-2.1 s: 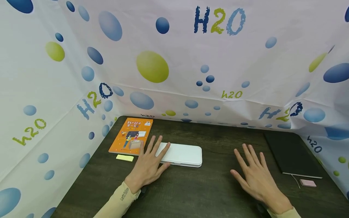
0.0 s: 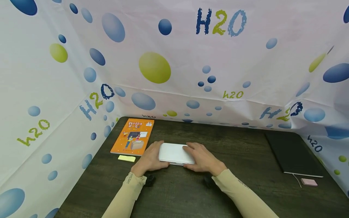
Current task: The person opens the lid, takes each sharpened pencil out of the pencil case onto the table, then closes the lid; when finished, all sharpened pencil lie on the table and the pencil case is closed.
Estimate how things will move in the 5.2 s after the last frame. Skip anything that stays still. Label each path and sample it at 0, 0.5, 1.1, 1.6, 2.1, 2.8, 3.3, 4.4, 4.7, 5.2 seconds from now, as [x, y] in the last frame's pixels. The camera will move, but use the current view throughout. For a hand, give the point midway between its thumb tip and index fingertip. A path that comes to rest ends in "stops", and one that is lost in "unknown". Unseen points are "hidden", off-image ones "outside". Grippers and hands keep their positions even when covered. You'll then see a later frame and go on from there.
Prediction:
white pencil case with hinged lid: [181, 154] [180, 153] [180, 153] [180, 153] [179, 152] [180, 152] [181, 146] stops
right hand: [183, 157] [183, 158] [183, 157] [184, 156] [184, 152] [195, 150] [201, 135] [202, 130] stops

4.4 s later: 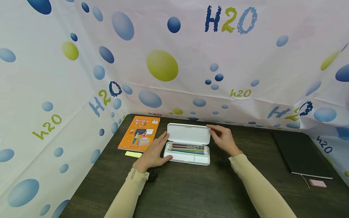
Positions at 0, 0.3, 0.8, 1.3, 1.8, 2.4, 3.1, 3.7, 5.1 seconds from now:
right hand: [208, 128] [207, 128] [208, 129] [208, 131] [209, 132] [213, 130] [205, 150] [202, 156] [205, 157]

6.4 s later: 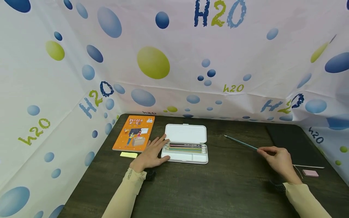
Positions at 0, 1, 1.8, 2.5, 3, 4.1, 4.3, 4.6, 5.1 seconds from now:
green pencil: hidden hidden [185, 150] [185, 150] [186, 150] [195, 148] [209, 146] [234, 144] [243, 146]
right hand: [259, 151] [256, 152] [202, 150] [200, 154] [201, 155] [208, 150] [223, 150] [250, 152] [258, 155]

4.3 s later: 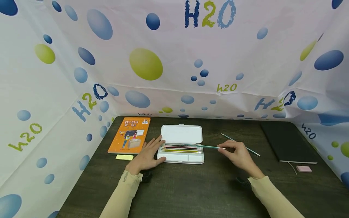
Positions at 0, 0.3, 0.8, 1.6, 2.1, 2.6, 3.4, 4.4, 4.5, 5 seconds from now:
green pencil: [204, 146] [228, 143] [238, 144] stops
right hand: [218, 149] [245, 150] [253, 153] [251, 158] [249, 154] [228, 149] [197, 152] stops

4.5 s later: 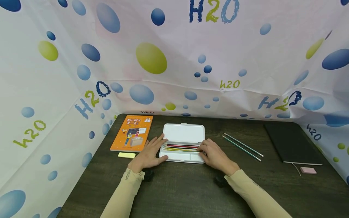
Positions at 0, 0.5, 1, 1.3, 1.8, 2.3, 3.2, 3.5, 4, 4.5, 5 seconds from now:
green pencil: [183, 148] [184, 147] [184, 147] [187, 146] [215, 144] [238, 148] [241, 151] stops
right hand: [198, 154] [199, 152] [199, 152] [203, 149] [225, 150] [248, 154] [250, 159] [250, 158] [241, 151] [223, 148] [205, 148]

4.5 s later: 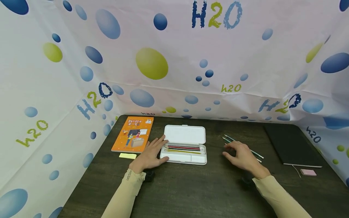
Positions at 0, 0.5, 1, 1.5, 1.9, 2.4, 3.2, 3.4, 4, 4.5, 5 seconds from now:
red, black and silver striped pencil: [184, 148] [184, 148] [184, 148] [184, 150] [185, 154] [186, 158] [194, 151] [202, 150] [230, 150] [237, 152] [236, 153]
right hand: [223, 151] [205, 151] [198, 151] [196, 153] [198, 159] [199, 158] [206, 152] [215, 152] [245, 156] [252, 160] [250, 164]

